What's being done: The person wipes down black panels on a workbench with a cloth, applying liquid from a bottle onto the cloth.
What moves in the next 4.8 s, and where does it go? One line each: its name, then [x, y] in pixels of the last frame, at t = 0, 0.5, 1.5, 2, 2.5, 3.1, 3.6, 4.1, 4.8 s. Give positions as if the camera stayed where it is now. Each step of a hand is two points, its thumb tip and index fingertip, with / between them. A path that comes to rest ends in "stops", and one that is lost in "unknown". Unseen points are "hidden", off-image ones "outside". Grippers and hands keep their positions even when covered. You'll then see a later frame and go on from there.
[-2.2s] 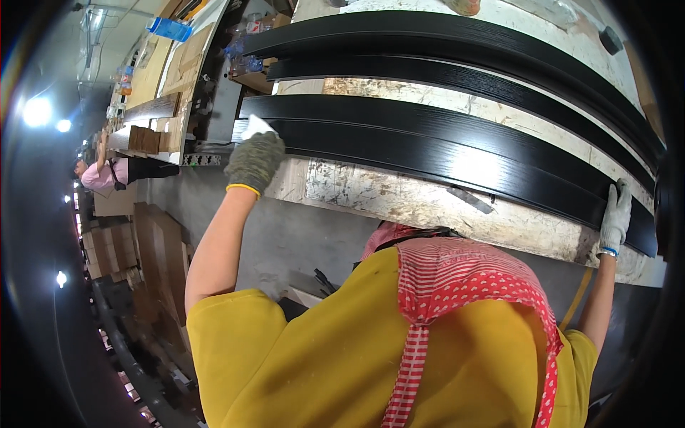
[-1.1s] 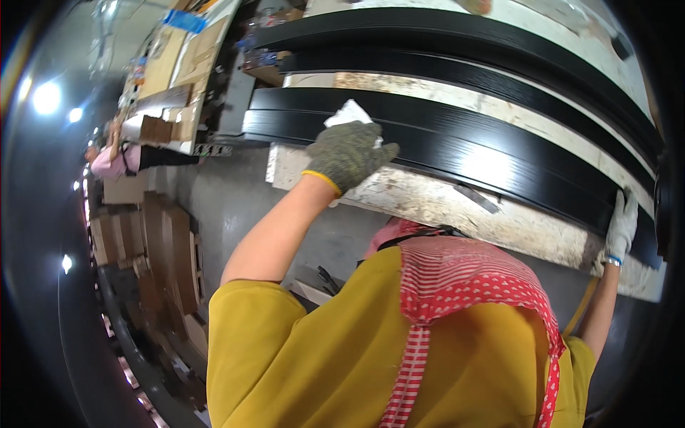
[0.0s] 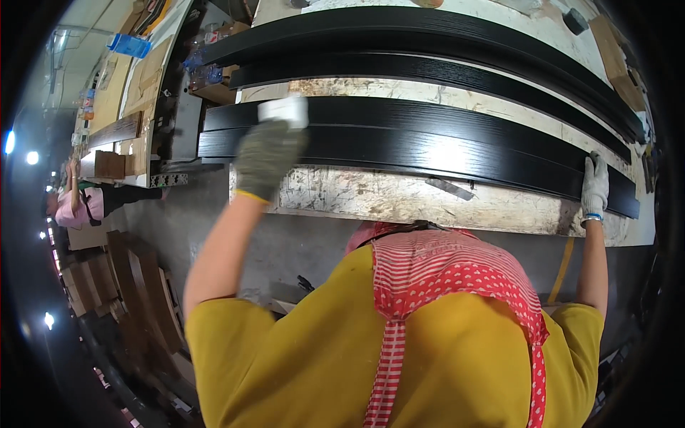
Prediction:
white cloth: [284, 110] [466, 111] [590, 147] [636, 193] [621, 166] [612, 192] [569, 151] [581, 168] [627, 178]
long black panel: [428, 118] [428, 118] [428, 118] [428, 118] [496, 109] [472, 93] [445, 65] stops
left hand: [288, 145]/[289, 138] [487, 197]/[490, 140] [431, 146]/[441, 103] [503, 191]/[503, 139] [529, 134]/[526, 91] [512, 112]/[507, 76] [538, 192]/[546, 139] [532, 188]/[539, 137] [529, 188]/[550, 162]
right hand: [590, 159]/[594, 154] [500, 138]/[490, 119] [586, 171]/[586, 155] [642, 201]/[634, 197] [628, 177]/[624, 174] [621, 201]/[620, 194] [573, 173]/[571, 161] [591, 179]/[591, 178] [624, 188]/[620, 189]

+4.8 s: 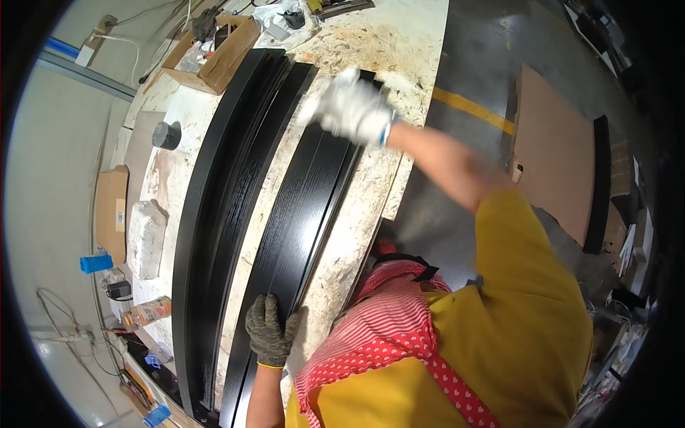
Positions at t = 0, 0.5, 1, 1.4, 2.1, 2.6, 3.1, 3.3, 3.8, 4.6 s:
white cloth: [319, 103] [349, 52] [315, 142] [347, 81] [225, 302] [242, 390] [224, 414] [228, 404] [248, 354] [326, 284]
left hand: [295, 315]/[270, 298] [294, 317]/[269, 299] [293, 317]/[268, 299] [296, 312]/[268, 295] [269, 317]/[247, 307] [263, 393]/[250, 393] [235, 415]/[228, 416] [243, 407]/[234, 407] [276, 379]/[232, 372] [252, 354]/[231, 337]
right hand: [331, 114]/[337, 116] [347, 70]/[347, 64] [324, 175]/[325, 174] [335, 114]/[334, 111] [248, 284]/[230, 262] [284, 219]/[265, 210] [282, 226]/[264, 217] [276, 245]/[262, 229] [251, 363]/[254, 349] [308, 282]/[312, 264]

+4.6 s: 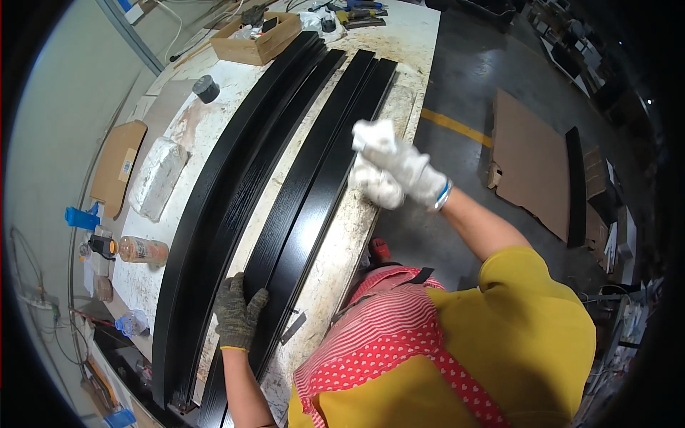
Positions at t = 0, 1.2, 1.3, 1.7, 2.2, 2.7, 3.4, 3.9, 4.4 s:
white cloth: [375, 160] [351, 56] [381, 42] [403, 71] [359, 168] [345, 222] [283, 228] [320, 189] [333, 188]
left hand: [262, 295]/[238, 275] [271, 294]/[235, 284] [271, 294]/[238, 282] [266, 271]/[234, 262] [338, 195]/[331, 183] [317, 200]/[299, 178] [267, 228]/[252, 209] [144, 245]/[142, 241] [128, 248]/[125, 246]
right hand: [363, 149]/[361, 147] [360, 63]/[347, 64] [373, 40]/[377, 48] [399, 47]/[388, 48] [398, 73]/[378, 81] [359, 167]/[338, 168] [297, 208]/[273, 216] [338, 177]/[319, 177] [353, 166]/[333, 170]

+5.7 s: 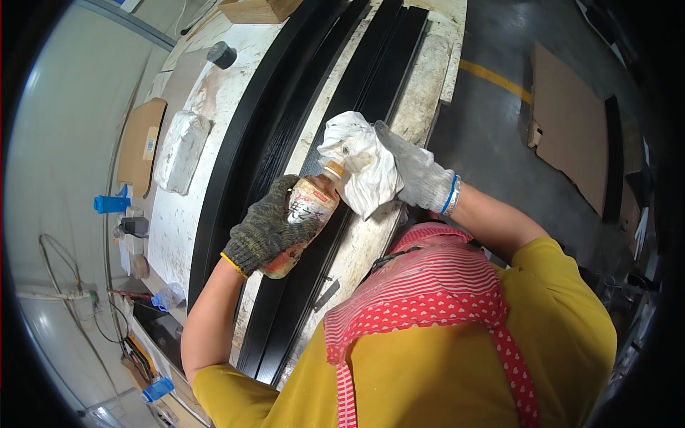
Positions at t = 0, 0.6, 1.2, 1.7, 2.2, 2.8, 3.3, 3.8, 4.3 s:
white cloth: [362, 160] [285, 153] [464, 95] [311, 152] [372, 6] [371, 8] [372, 37] [354, 57] [348, 89]
plastic bottle with orange cap: [302, 218] [203, 206] [170, 207] [170, 212] stops
left hand: [321, 227]/[296, 181] [205, 206]/[171, 179] [170, 200]/[147, 209] [316, 229]/[280, 210] [310, 233]/[276, 225] [313, 236]/[278, 228] [312, 238]/[278, 228] [311, 232]/[279, 222] [307, 227]/[276, 214]
right hand: [377, 122]/[349, 136] [301, 136]/[286, 141] [491, 85]/[466, 77] [313, 144]/[312, 140] [368, 14]/[374, 20] [376, 10]/[376, 12] [352, 53]/[356, 59] [350, 65]/[356, 72] [351, 100]/[350, 103]

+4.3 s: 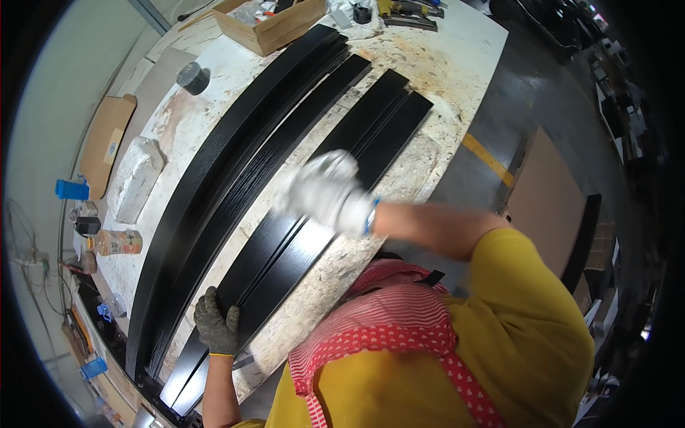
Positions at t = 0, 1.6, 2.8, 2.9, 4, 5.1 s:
white cloth: [302, 184] [180, 383] [180, 391] [181, 387] [198, 328] [172, 401]
left hand: [235, 308]/[209, 288] [176, 381]/[168, 376] [172, 392]/[167, 384] [171, 391]/[167, 382] [166, 393]/[161, 386] [213, 328]/[195, 311]
right hand: [300, 200]/[299, 200] [186, 384]/[188, 379] [189, 395]/[189, 394] [191, 392]/[189, 391] [206, 336]/[208, 329] [176, 398]/[177, 396]

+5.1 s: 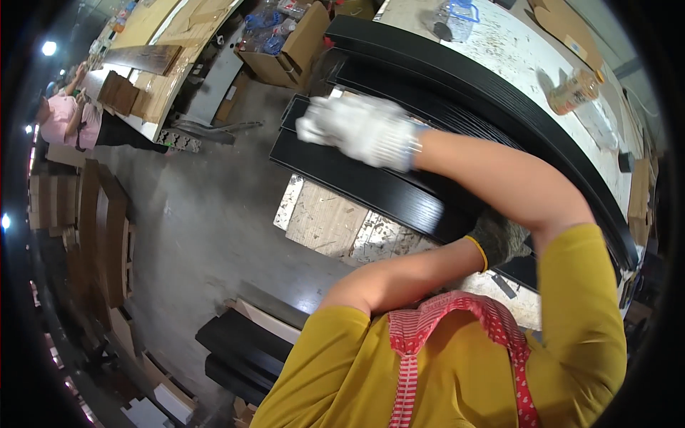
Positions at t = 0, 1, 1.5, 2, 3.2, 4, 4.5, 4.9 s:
white cloth: [317, 121] [561, 206] [567, 337] [501, 179] [562, 332] [588, 326] [575, 338] [565, 336]
long black panel: [449, 187] [515, 218] [549, 241] [549, 241] [549, 247] [558, 256] [571, 271] [581, 234]
left hand: [536, 239]/[536, 204] [526, 248]/[532, 212] [529, 234]/[533, 200] [525, 237]/[536, 210] [517, 240]/[530, 221] [496, 264]/[516, 224] [514, 251]/[538, 218] [534, 212]/[551, 181]
right hand: [337, 135]/[341, 134] [560, 201]/[557, 197] [583, 336]/[583, 327] [501, 208]/[503, 197] [577, 328]/[575, 321] [597, 312]/[592, 313] [588, 337]/[583, 338] [576, 334]/[573, 331]

